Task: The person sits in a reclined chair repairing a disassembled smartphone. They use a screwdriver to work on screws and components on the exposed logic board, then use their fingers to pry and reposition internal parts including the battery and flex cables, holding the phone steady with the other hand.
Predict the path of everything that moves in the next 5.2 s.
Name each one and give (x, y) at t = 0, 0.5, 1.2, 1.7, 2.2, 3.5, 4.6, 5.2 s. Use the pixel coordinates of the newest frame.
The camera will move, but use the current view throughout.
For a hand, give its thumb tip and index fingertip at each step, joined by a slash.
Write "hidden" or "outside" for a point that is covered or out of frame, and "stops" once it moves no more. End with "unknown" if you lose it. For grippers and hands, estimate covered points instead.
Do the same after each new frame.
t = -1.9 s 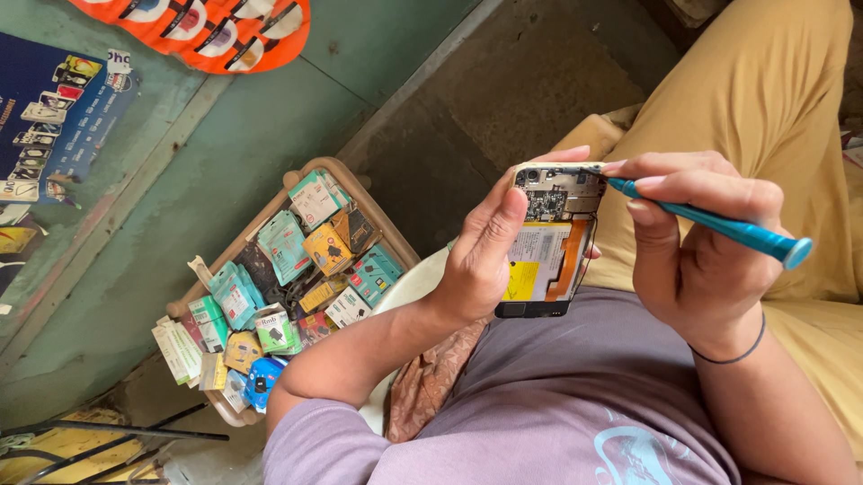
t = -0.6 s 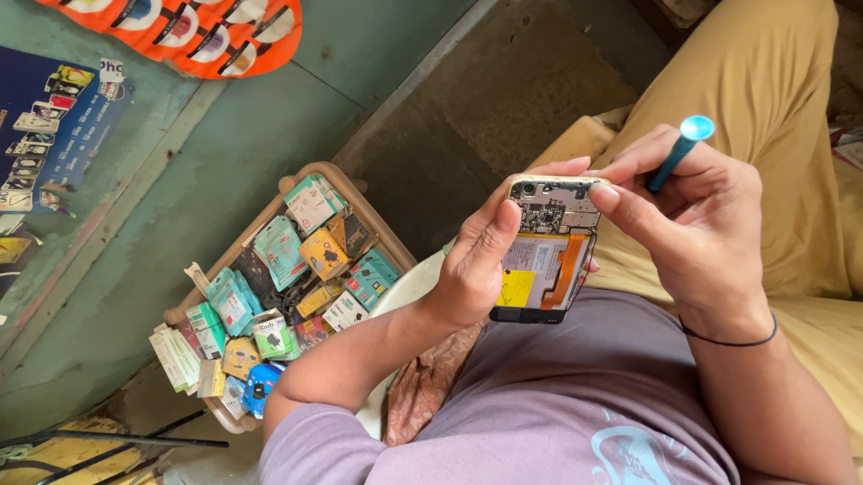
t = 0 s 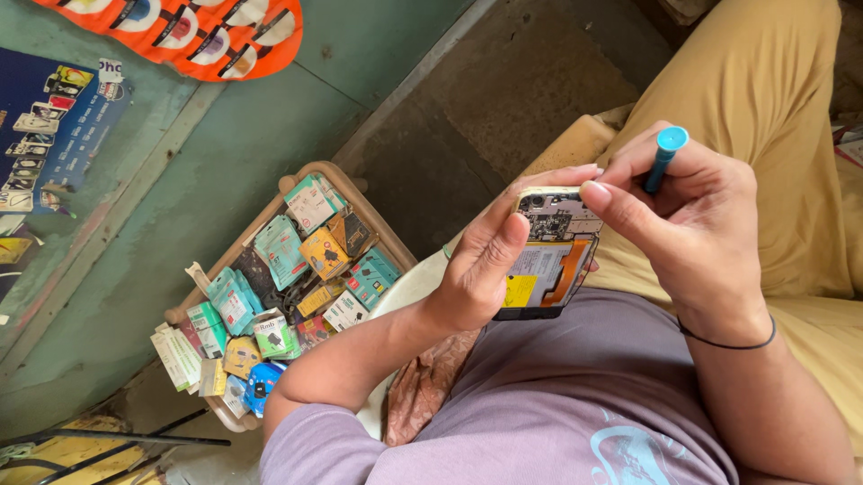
blue precision screwdriver: (662, 160) (769, 124) (745, 190) (581, 246) (561, 258) (683, 236) (741, 160) (663, 193)
left hand: (515, 219)/(572, 183) (505, 188)/(568, 160) (491, 171)/(568, 151) (497, 183)/(572, 160) (508, 193)/(578, 165) (501, 185)/(581, 163) (500, 172)/(589, 161) (500, 172)/(587, 169)
right hand: (592, 194)/(611, 200) (723, 129)/(703, 98) (669, 182)/(668, 158) (589, 202)/(568, 175) (577, 208)/(557, 180) (627, 169)/(635, 163) (745, 163)/(710, 162) (590, 187)/(608, 179)

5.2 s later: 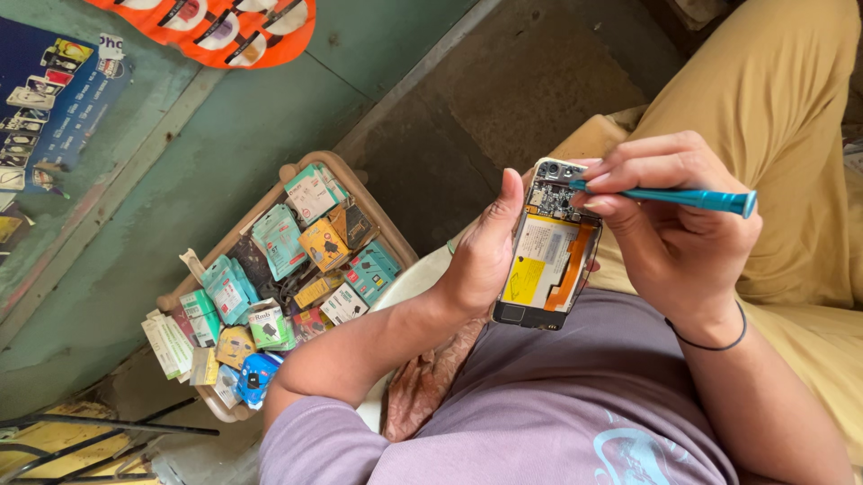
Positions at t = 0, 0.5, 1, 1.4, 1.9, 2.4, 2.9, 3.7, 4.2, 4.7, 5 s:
opened smartphone: (549, 245) (552, 247) (552, 246) (545, 243) (538, 238) (529, 235) (535, 226) (535, 230) (532, 230) (525, 224) (527, 219)
blue precision screwdriver: (665, 197) (667, 201) (668, 202) (601, 191) (574, 167) (545, 142) (692, 121) (704, 120) (728, 141) (653, 187) (643, 188)
left hand: (502, 170)/(589, 170) (506, 174)/(590, 173) (506, 173)/(589, 170) (488, 173)/(567, 151) (465, 162)/(559, 148) (474, 162)/(543, 153) (463, 147)/(561, 126) (465, 144)/(562, 135) (457, 146)/(555, 134) (441, 145)/(536, 122) (444, 145)/(537, 121)
right hand: (592, 188)/(610, 181) (592, 191)/(611, 183) (589, 191)/(608, 179) (542, 186)/(558, 167) (524, 185)/(544, 164) (489, 162)/(531, 148) (604, 111)/(614, 96) (644, 150)/(751, 83) (717, 144)/(760, 85) (596, 187)/(598, 187) (583, 187)/(586, 191)

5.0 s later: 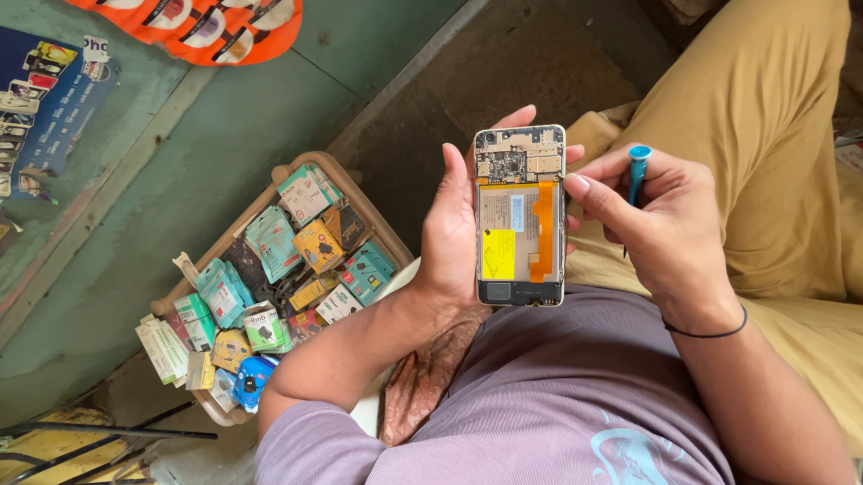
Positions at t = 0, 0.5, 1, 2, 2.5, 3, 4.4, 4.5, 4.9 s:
blue precision screwdriver: (635, 183) (641, 184) (645, 197) (639, 175) (651, 194) (651, 199) (645, 221) (639, 224) (632, 225)
left hand: (437, 142)/(530, 117) (439, 148)/(525, 112) (448, 173)/(527, 128) (474, 198)/(540, 140) (458, 163)/(534, 131) (518, 215)/(521, 154) (518, 210)/(526, 150) (518, 211)/(527, 149) (553, 217)/(536, 163)
right hand: (576, 183)/(579, 186) (587, 181)/(588, 183) (590, 187)/(585, 184) (598, 189)/(589, 185) (582, 213)/(590, 205) (574, 212)/(584, 203) (587, 183)/(594, 183) (593, 187)/(589, 188) (587, 191)/(580, 187)

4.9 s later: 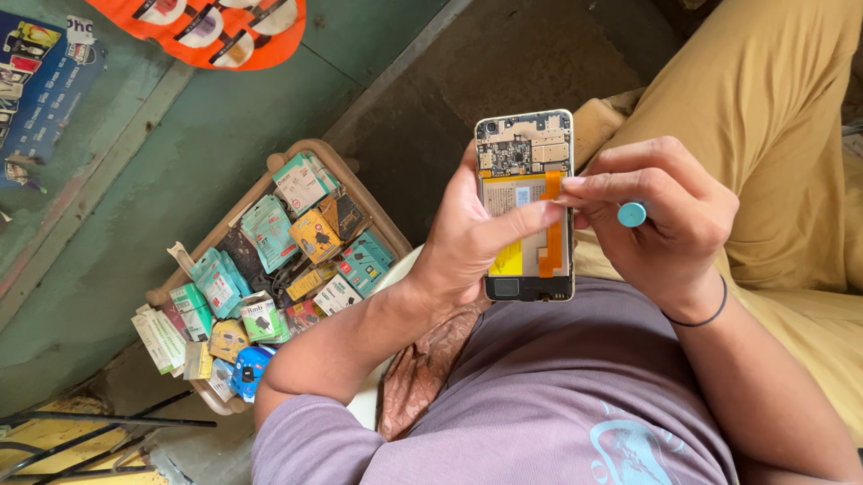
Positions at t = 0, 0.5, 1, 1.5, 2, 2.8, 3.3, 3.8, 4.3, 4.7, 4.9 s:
opened smartphone: (526, 206) (522, 203) (511, 199) (512, 199) (513, 200) (513, 198) (511, 198) (505, 196) (511, 202) (525, 211) (526, 211)
blue precision screwdriver: (631, 216) (693, 209) (652, 264) (651, 261) (645, 249) (644, 252) (639, 254) (627, 260) (620, 255) (632, 249) (633, 248)
left hand: (552, 207)/(535, 153) (559, 215)/(540, 150) (552, 212)/(528, 150) (553, 213)/(525, 147) (553, 214)/(532, 151) (554, 212)/(532, 150) (550, 213)/(526, 150) (549, 207)/(522, 149) (551, 220)/(535, 165) (566, 234)/(541, 169) (569, 235)/(540, 173)
right hand: (587, 181)/(579, 177) (621, 204)/(629, 195) (586, 269)/(584, 265) (586, 266)/(584, 267) (585, 259)/(581, 262) (583, 254)/(581, 259) (577, 250)/(581, 255) (575, 246)/(579, 248) (576, 232)/(582, 253) (585, 221)/(592, 254) (589, 218)/(595, 254)

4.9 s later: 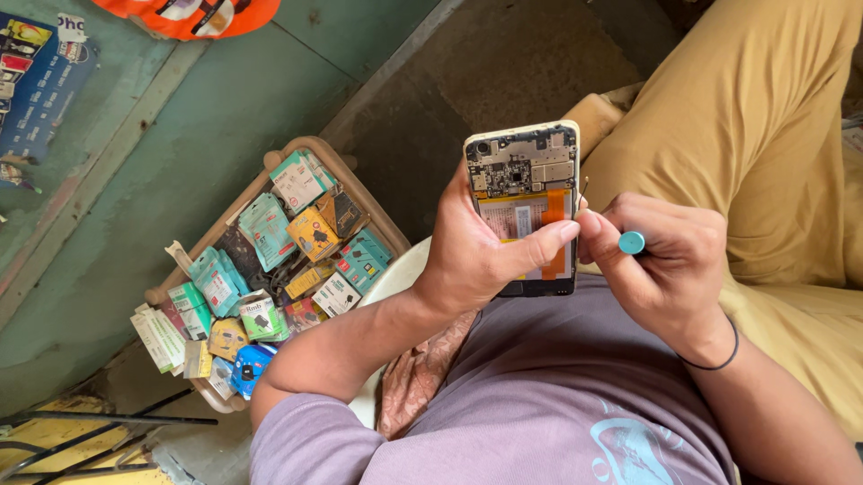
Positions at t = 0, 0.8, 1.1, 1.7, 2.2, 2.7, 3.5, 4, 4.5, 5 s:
blue precision screwdriver: (632, 244) (673, 208) (671, 202) (666, 200) (668, 244) (652, 238) (654, 232) (652, 229) (654, 231) (655, 235)
left hand: (568, 231)/(539, 169) (574, 230)/(552, 168) (573, 236)/(549, 170) (574, 235)/(547, 170) (571, 233)/(552, 173) (567, 231)/(554, 176) (563, 223)/(553, 182) (551, 212)/(545, 175) (564, 215)/(549, 168) (567, 224)/(546, 176)
right hand: (588, 214)/(594, 250) (604, 210)/(613, 219) (592, 215)/(611, 206) (588, 210)/(603, 199) (596, 247)/(598, 242) (585, 252)/(582, 244) (582, 238)/(581, 237) (582, 231)/(583, 237) (585, 228)/(583, 239) (591, 216)/(588, 236)

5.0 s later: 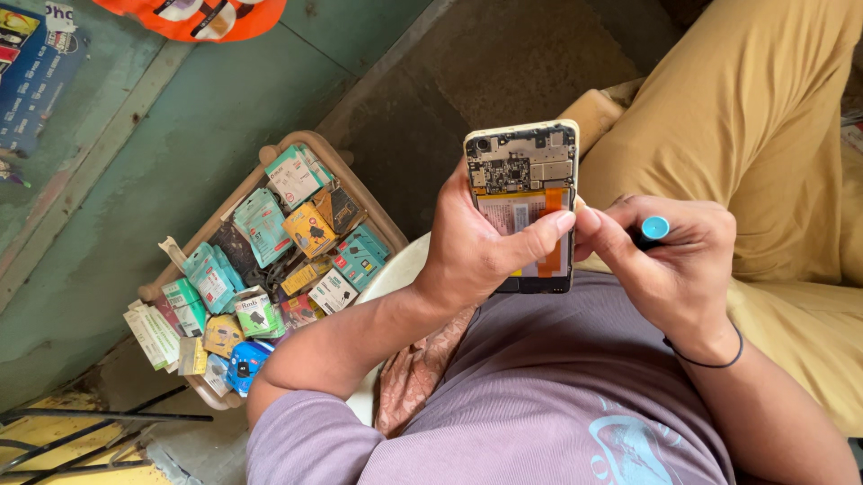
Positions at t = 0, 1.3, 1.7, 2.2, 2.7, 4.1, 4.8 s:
opened smartphone: (523, 206) (530, 209) (535, 213) (535, 215) (527, 215) (506, 197) (506, 196)
blue precision screwdriver: (651, 232) (646, 233) (651, 230) (669, 211) (675, 218) (642, 265) (645, 272)
left hand: (565, 220)/(543, 171) (570, 226)/(548, 168) (575, 227)/(556, 171) (576, 230)/(556, 170) (569, 229)/(552, 171) (550, 205)/(538, 161) (550, 202)/(540, 163)
right hand: (588, 213)/(585, 232) (590, 205)/(593, 242) (598, 198)/(598, 243) (595, 190)/(605, 203) (608, 194)/(602, 206) (584, 262)/(576, 256) (581, 257)/(579, 253)

